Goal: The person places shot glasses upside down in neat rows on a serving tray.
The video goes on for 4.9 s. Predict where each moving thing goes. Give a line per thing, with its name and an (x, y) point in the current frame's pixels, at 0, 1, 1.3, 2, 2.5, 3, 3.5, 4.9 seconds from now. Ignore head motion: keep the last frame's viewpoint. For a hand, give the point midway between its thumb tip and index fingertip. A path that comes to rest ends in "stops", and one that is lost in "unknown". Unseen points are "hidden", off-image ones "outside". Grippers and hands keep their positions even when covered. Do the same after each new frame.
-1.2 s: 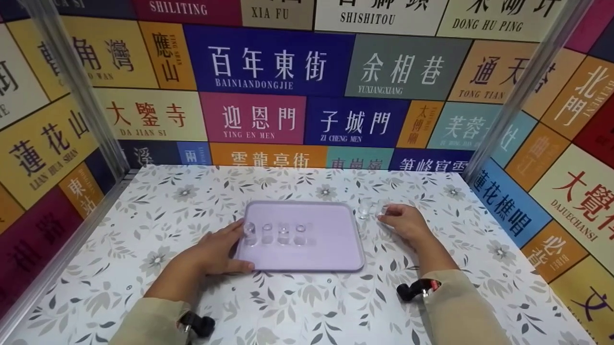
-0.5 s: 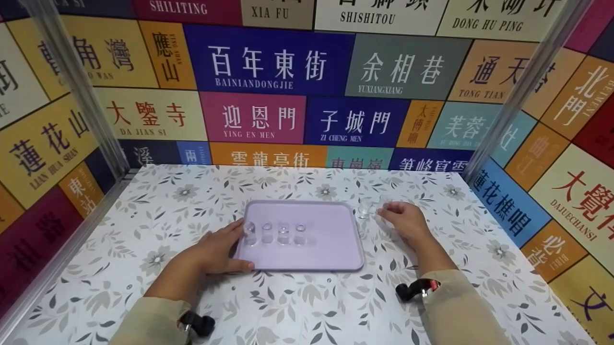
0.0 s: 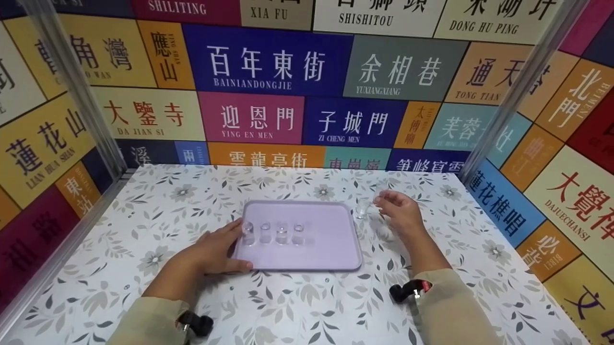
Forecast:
clear shot glass: (376, 202) (331, 198) (317, 203) (314, 218) (314, 228) (314, 232) stops
right hand: (382, 192) (334, 193) (328, 200) (324, 206) (319, 218) (318, 221) (318, 202) (369, 188)

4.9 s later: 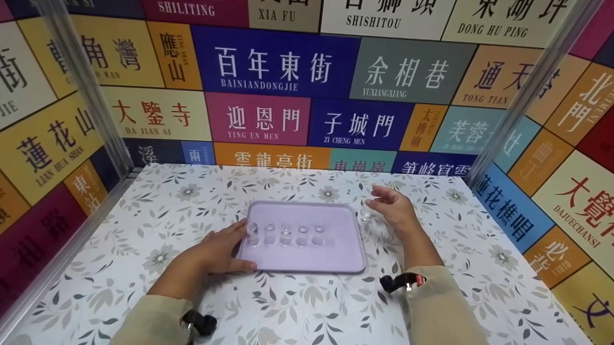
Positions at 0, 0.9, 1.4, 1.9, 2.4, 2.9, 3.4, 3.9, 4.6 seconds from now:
clear shot glass: (366, 211) (366, 210) (363, 208) (345, 199) (347, 204) (340, 204) (339, 216) (340, 223) (335, 235)
right hand: (374, 190) (370, 210) (366, 204) (348, 201) (349, 206) (350, 204) (350, 204) (345, 212) (338, 225)

